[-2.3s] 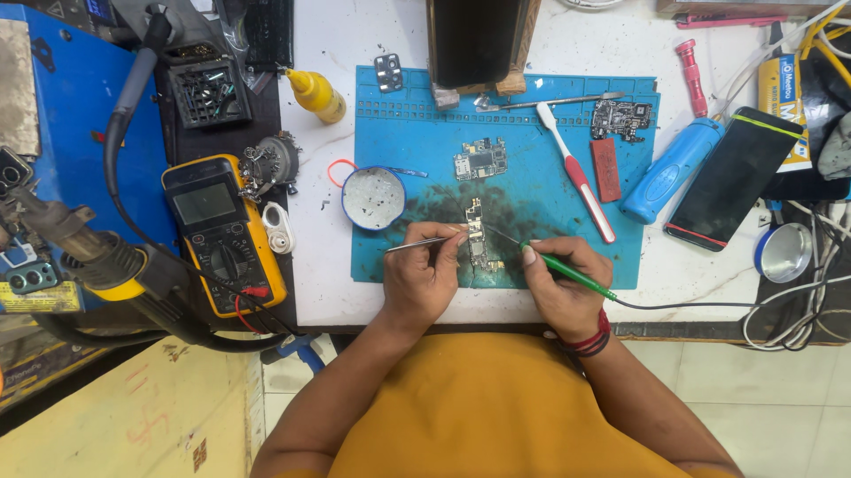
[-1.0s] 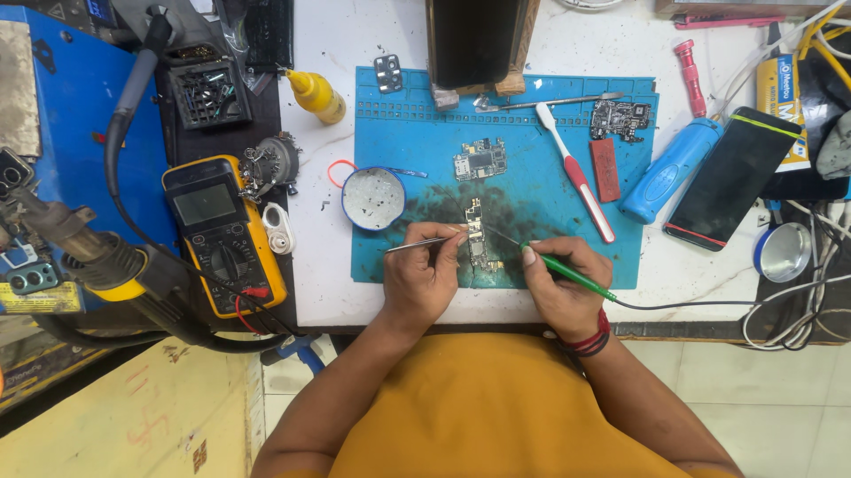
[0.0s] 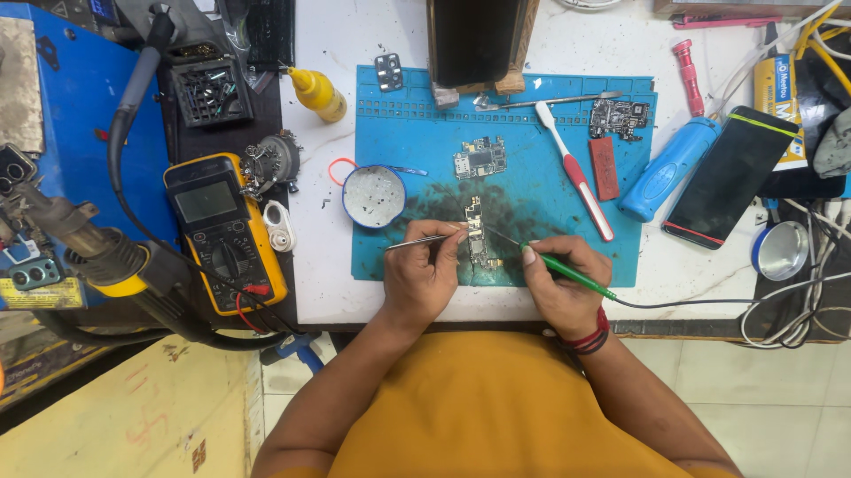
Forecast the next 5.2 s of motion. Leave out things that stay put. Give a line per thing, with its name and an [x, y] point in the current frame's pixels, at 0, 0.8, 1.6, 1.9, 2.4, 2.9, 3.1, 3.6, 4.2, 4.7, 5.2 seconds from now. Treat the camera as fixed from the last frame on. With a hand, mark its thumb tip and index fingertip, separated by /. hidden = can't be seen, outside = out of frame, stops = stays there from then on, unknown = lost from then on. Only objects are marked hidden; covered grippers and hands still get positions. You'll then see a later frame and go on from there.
green soldering iron: [558, 267] [561, 268] [562, 269] [561, 269] [562, 267] [562, 269] [562, 269] [556, 276] [512, 263] [561, 282] [557, 280]
right hand: [530, 250]/[538, 249] [532, 251]/[542, 253] [532, 250]/[542, 254] [530, 251]/[539, 253] [532, 250]/[543, 254] [532, 251]/[543, 255] [533, 251]/[544, 255] [536, 257]/[542, 249] [480, 255]/[489, 232] [539, 256]/[533, 254] [534, 258]/[531, 260]

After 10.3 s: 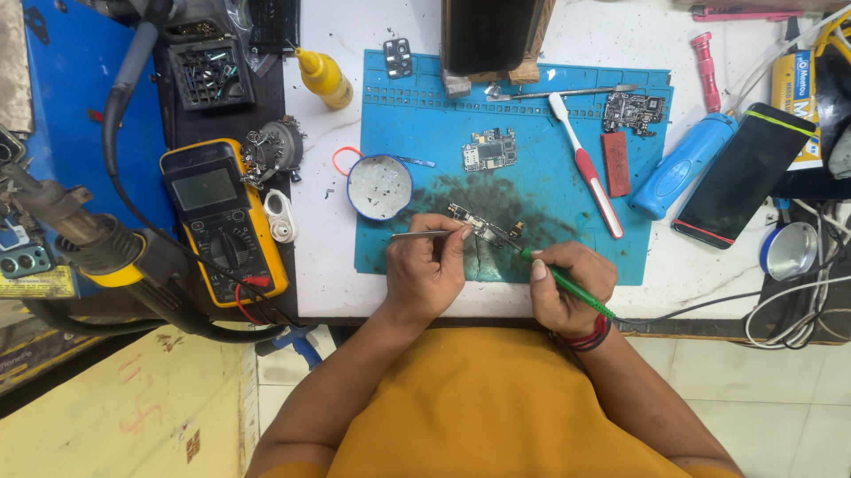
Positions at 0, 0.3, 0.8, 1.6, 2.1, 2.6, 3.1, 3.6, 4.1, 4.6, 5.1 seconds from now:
green soldering iron: [556, 278] [572, 274] [533, 258] [580, 289] [523, 262] [555, 284] stops
long narrow circuit board: [481, 227] [481, 227] [478, 228] [486, 206] [486, 200] [489, 195] stops
right hand: [541, 259]/[545, 259] [548, 248]/[545, 235] [512, 255]/[516, 229] [556, 259]/[556, 246] [497, 246]/[505, 226] [536, 260]/[546, 264] stops

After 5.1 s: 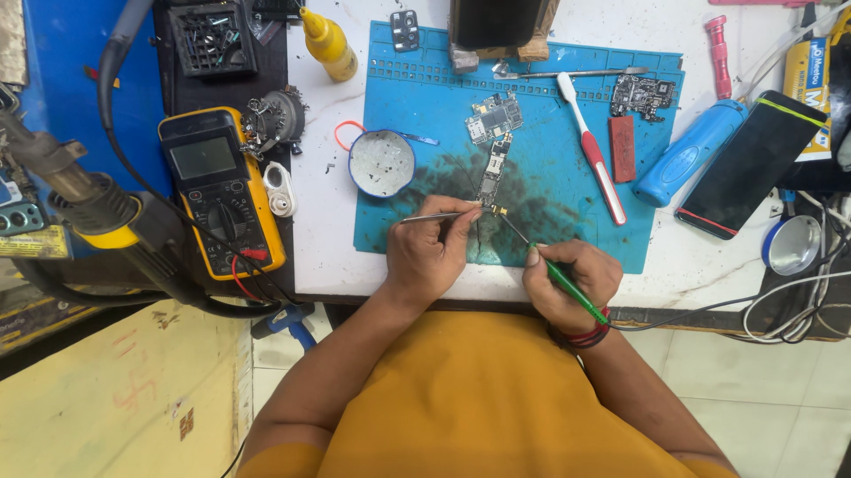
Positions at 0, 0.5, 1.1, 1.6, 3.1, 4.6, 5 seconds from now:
green soldering iron: [555, 271] [551, 268] [587, 246] hidden hidden hidden hidden
metal tweezers: [439, 216] [440, 216] [438, 216] [440, 218] [599, 250] [570, 255] [583, 243]
left hand: [475, 209]/[468, 206] [476, 209]/[468, 207] [472, 212]/[466, 206] [473, 218]/[462, 209] [496, 224]/[493, 180] [490, 222]/[496, 198] [489, 222]/[496, 197]
right hand: [535, 250]/[548, 253] [533, 248]/[541, 249] [585, 249]/[595, 222] outside [572, 229]/[577, 212] [538, 238]/[537, 227] [542, 227]/[549, 215]

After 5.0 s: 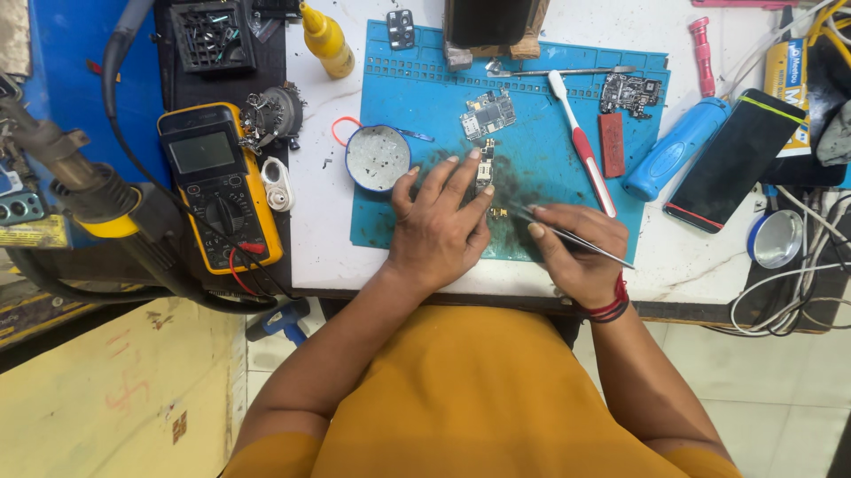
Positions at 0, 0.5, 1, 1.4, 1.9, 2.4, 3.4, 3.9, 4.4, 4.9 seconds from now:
metal tweezers: [570, 236] [570, 233] [548, 241] [556, 250] [586, 231] [554, 246] [530, 236] [569, 227] [593, 237] [551, 228]
round blue tin of grey paste: [378, 158] [378, 158] [378, 158] [378, 158] [378, 158] [395, 174] [459, 220] [408, 173] [389, 154] [389, 154]
left hand: [481, 219]/[488, 195] [478, 220]/[486, 195] [506, 239]/[493, 187] [519, 259]/[511, 184] [438, 193]/[412, 177] [424, 196]/[365, 144] [478, 243]/[436, 195] [436, 201]/[377, 144] [487, 222]/[494, 195] [461, 210]/[465, 185]
right hand: [531, 223]/[538, 210] [538, 217]/[542, 206] [528, 218]/[538, 206] [539, 224]/[548, 215] [563, 212]/[579, 202] [530, 235]/[541, 217] [500, 224]/[507, 212] [548, 226]/[551, 210] [577, 261]/[581, 211] [554, 246]/[561, 206]

